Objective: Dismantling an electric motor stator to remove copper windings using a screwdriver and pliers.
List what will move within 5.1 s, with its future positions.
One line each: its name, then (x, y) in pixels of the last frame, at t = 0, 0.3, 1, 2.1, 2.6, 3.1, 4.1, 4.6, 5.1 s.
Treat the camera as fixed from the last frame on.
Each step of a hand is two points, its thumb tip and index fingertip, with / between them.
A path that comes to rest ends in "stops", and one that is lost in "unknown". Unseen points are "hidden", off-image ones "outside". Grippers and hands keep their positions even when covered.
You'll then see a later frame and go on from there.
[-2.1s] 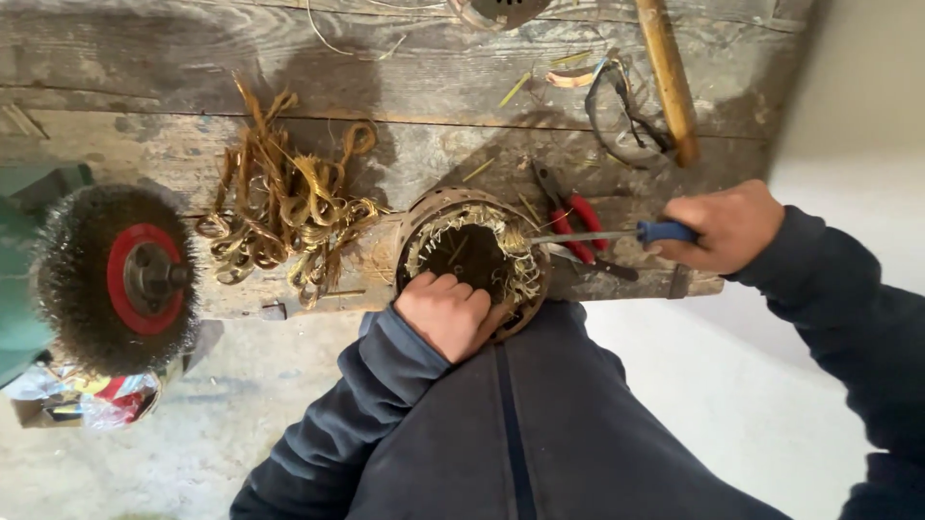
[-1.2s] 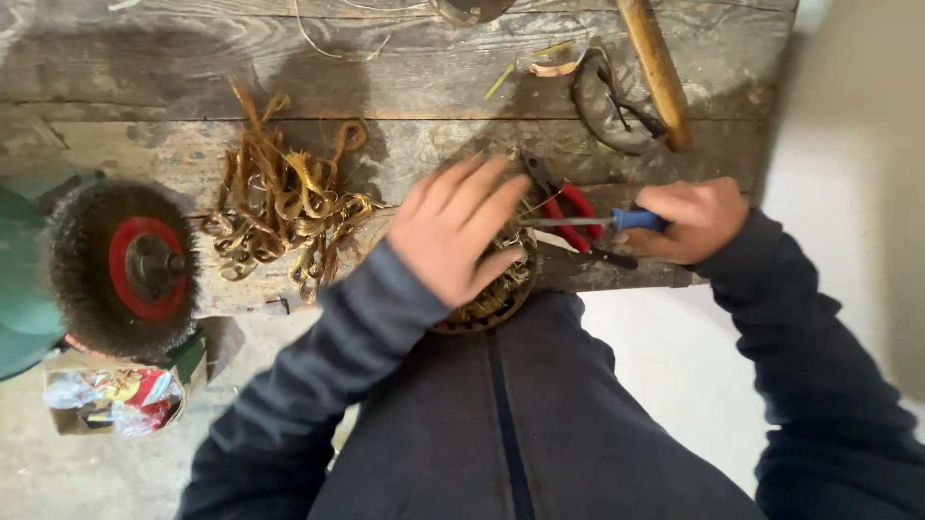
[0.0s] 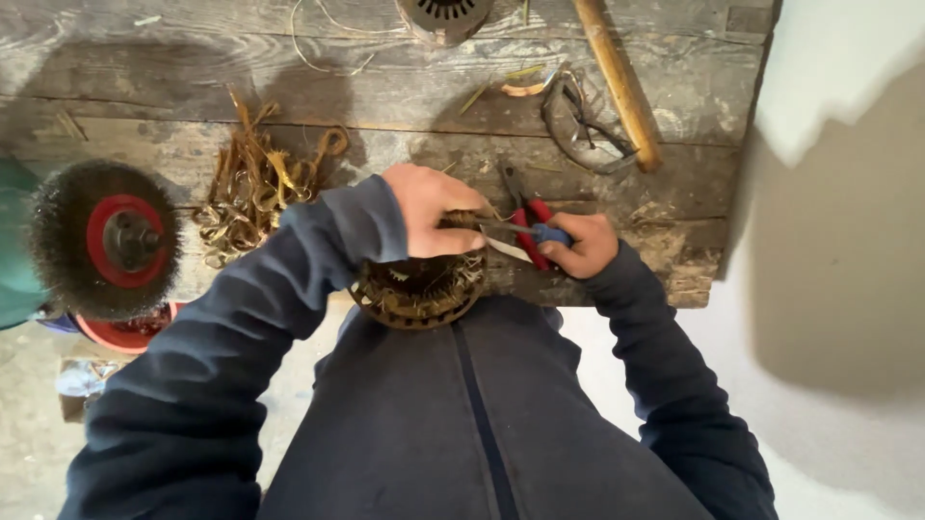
motor stator in round metal housing: (419, 263) (418, 264) (423, 252) (418, 253) (419, 240) stops
blue-handled screwdriver: (530, 231) (529, 237) (576, 206) (584, 205) stops
bundle of copper winding wire: (462, 221) (461, 222) (467, 222) (463, 228) (376, 166) (316, 303) (399, 296) (404, 302) (382, 268)
left hand: (476, 244)/(474, 217) (438, 240)/(489, 220) (445, 211)/(467, 202) (450, 205)/(459, 200) (364, 112)/(363, 117) (276, 240)/(304, 266) (379, 272)/(395, 267) (391, 276)/(415, 258) (389, 252)/(394, 237)
right hand: (541, 246)/(548, 232) (545, 250)/(541, 247) (579, 232)/(603, 226) (433, 274)/(483, 192) (443, 265)/(485, 191) (453, 198)/(459, 187) (424, 274)/(420, 269) (402, 267)/(426, 215) (394, 288)/(376, 251)

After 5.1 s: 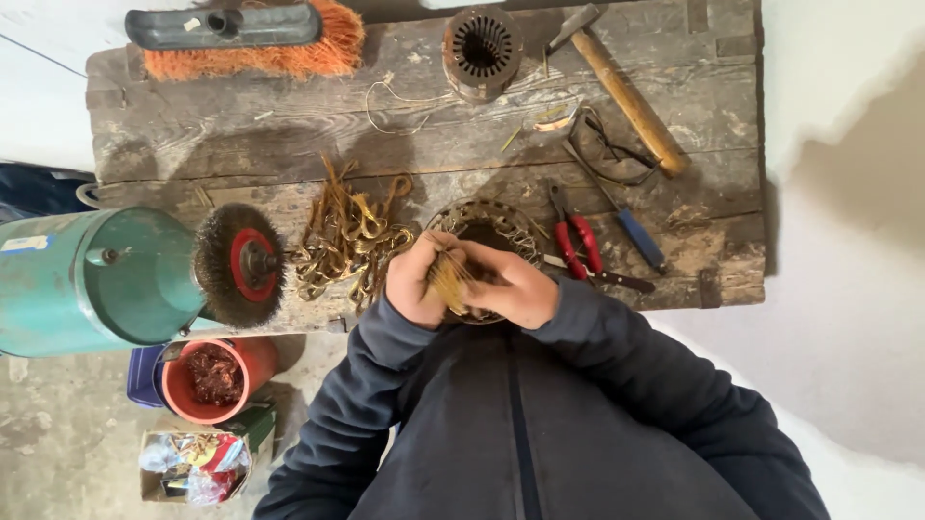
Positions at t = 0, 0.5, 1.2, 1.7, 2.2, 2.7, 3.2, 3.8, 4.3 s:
bundle of copper winding wire: (448, 280) (486, 287) (487, 286) (473, 311) (470, 300) (488, 312) (479, 308) (473, 294) (479, 298)
left hand: (453, 260)/(456, 245) (460, 274)/(466, 254) (468, 303)/(465, 287) (463, 300)/(454, 296) (484, 318)/(475, 287) (468, 306)/(480, 297) (486, 329)/(467, 299) (466, 269)/(471, 304) (488, 320)/(456, 299)
right hand: (460, 288)/(442, 263) (508, 255)/(458, 271) (482, 299)/(469, 317) (479, 291)/(472, 324) (478, 290)/(479, 316) (487, 295)/(478, 331) (481, 325)/(479, 339) (497, 286)/(512, 276) (493, 323)/(498, 312)

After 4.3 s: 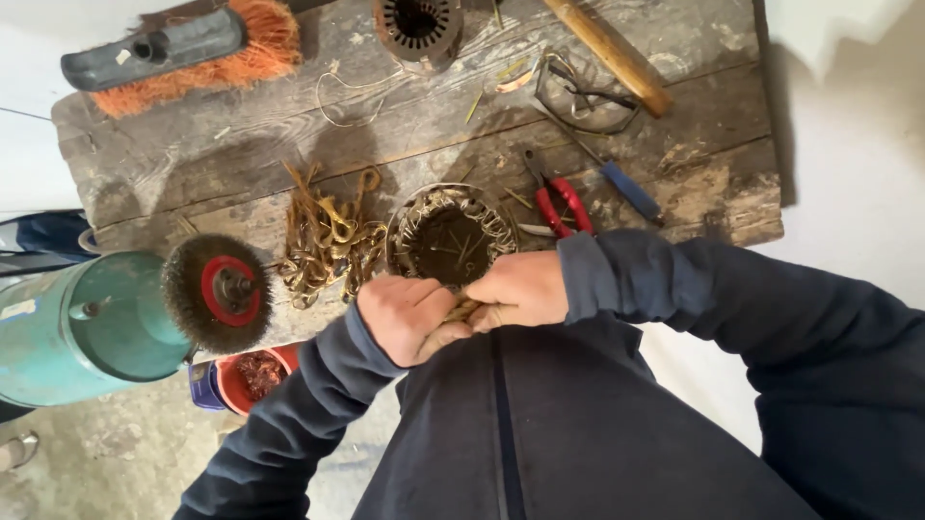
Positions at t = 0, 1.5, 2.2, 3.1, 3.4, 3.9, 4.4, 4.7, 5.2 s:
motor stator in round metal housing: (451, 243) (451, 243) (451, 243) (451, 243) (451, 243) (442, 257) (412, 258) (409, 261) (434, 264)
bundle of copper winding wire: (461, 308) (467, 301) (449, 308) (316, 283) (318, 279) (323, 276) hidden hidden hidden
looped piece of white binding string: hidden hidden hidden hidden hidden (497, 234) (480, 221) (521, 207) (534, 141)
left hand: (472, 331)/(437, 313) (457, 285)/(457, 299) (465, 327)/(432, 311) (337, 280)/(314, 266) (351, 280)/(319, 266) (344, 288)/(327, 265) (371, 273)/(358, 252) (431, 241)/(423, 205) (454, 233)/(466, 217)
right hand: (479, 332)/(487, 316) (483, 301)/(490, 288) (463, 317)/(470, 302) (490, 253)/(478, 221) (514, 243)/(507, 225) (470, 251)/(470, 220) (453, 231)/(470, 225) (506, 172)/(517, 171) (539, 169)/(544, 120)

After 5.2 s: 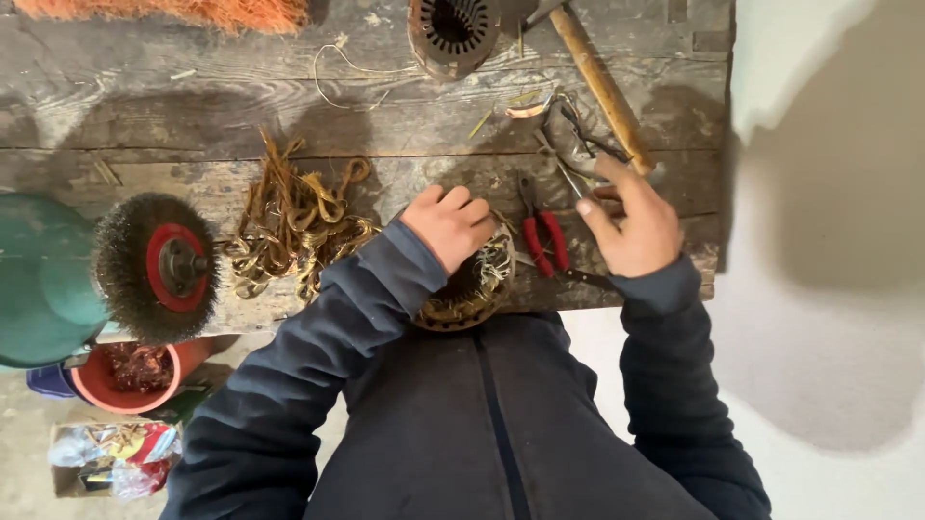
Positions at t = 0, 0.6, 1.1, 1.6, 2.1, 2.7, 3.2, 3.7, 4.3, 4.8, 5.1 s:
motor stator in round metal housing: (454, 266) (482, 269) (482, 269) (468, 259) (462, 258) (484, 263) (476, 265) (469, 277) (464, 269) (458, 267) (489, 283)
small knife with dark handle: (572, 274) (572, 274) (545, 267) (548, 261) (553, 261) (556, 266) (559, 266) (563, 276) (562, 273) (550, 269) (549, 273)
small scrap of white string: hidden (428, 222) (443, 171) (458, 121) stops
yellow insulation strip: hidden hidden hidden hidden (509, 222) (507, 174) (495, 151) stops
left hand: (476, 239)/(492, 226) (441, 223)/(442, 218) (431, 192)/(437, 136) (506, 267)/(524, 228) (520, 246)/(518, 238) (522, 233)/(519, 201) (508, 284)/(510, 277) (503, 253)/(496, 242) (491, 255)/(490, 253) (485, 252)/(484, 248) (518, 218)/(541, 196)
right hand: (586, 200)/(603, 157) (584, 242)/(589, 212) (540, 272)/(546, 236) (540, 277)/(548, 254) (538, 281)/(545, 256) (551, 277)/(556, 254) (556, 278)/(556, 257) (577, 275)/(575, 254) (566, 284)/(564, 262) (557, 291)/(557, 266) (554, 287)/(552, 262)

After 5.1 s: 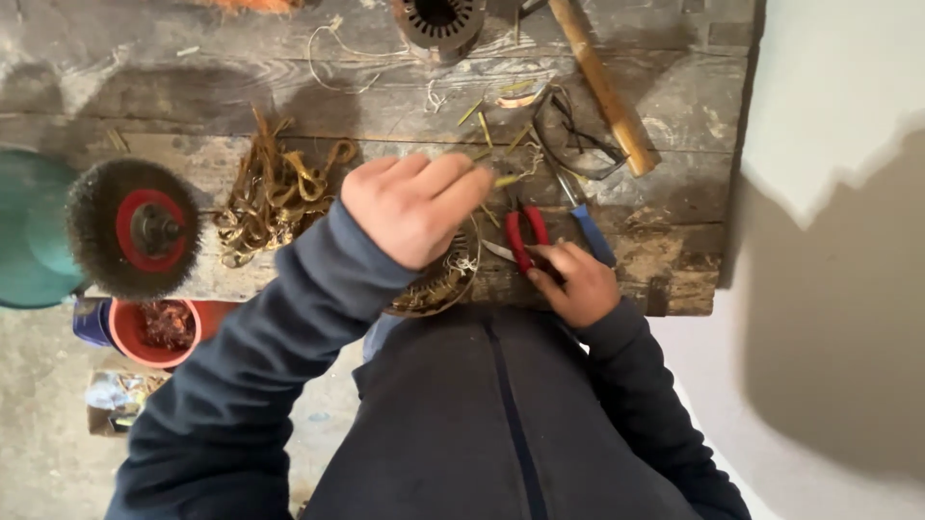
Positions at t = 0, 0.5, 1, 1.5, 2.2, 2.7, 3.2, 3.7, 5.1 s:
motor stator in round metal housing: (422, 260) (415, 244) (409, 246) (419, 244) (412, 241) (414, 244) (415, 246) (412, 244) (378, 218)
red-handled pliers: (523, 225) (523, 225) (523, 225) (523, 225) (523, 225) (523, 225) (523, 225) (523, 225) (512, 194)
small knife with dark handle: (523, 260) (517, 257) (513, 253) (514, 256) (511, 251) (512, 250) (512, 252) (509, 251) (511, 240)
left hand: (460, 193)/(484, 170) (464, 278)/(465, 253) (441, 230)/(440, 227) (471, 154)/(487, 103) (435, 262)/(437, 258) (447, 287)/(436, 269) (432, 288)/(441, 274) (440, 277)/(431, 268) (430, 273)/(414, 269)
right hand: (530, 275)/(530, 249) (522, 272)/(520, 249) (518, 271)/(518, 248) (518, 272)/(518, 249) (515, 265)/(515, 244) (514, 265)/(516, 243) (514, 266)/(516, 246) (513, 266)/(515, 245) (535, 231)/(537, 201)

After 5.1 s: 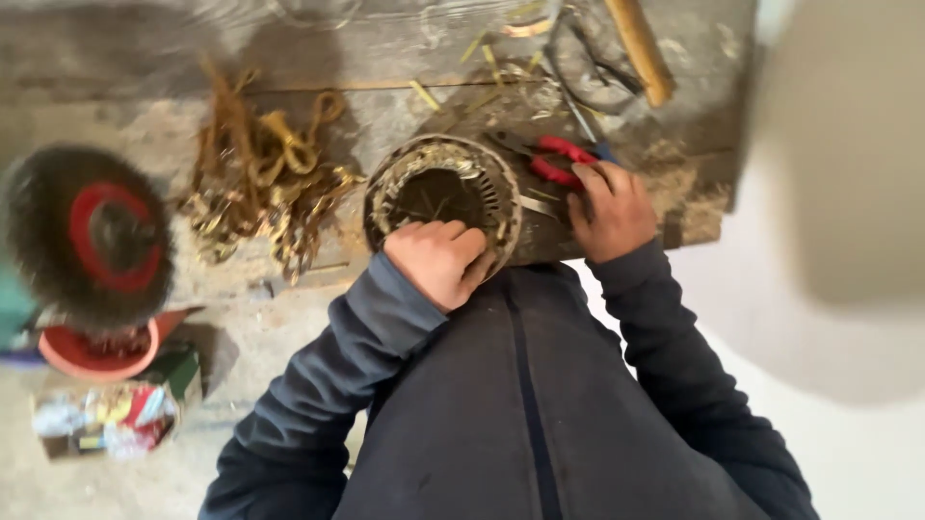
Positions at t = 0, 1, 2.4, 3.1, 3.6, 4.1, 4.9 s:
motor stator in round metal housing: (442, 211) (424, 183) (430, 192) (446, 196) (443, 197) (432, 201) (433, 205)
blue-handled screwdriver: (596, 142) (639, 297) (593, 279) (622, 276) (634, 270) (616, 266) (615, 279)
left hand: (493, 261)/(475, 258) (439, 220)/(435, 211) (443, 227)/(436, 221) (445, 226)/(439, 222) (446, 229)/(438, 224) (455, 233)/(428, 239) (447, 239)/(429, 244)
right hand: (576, 195)/(581, 163) (683, 329)/(668, 282) (628, 311)/(618, 263) (657, 299)/(658, 264) (651, 278)/(679, 270) (634, 276)/(674, 276) (628, 297)/(666, 285)

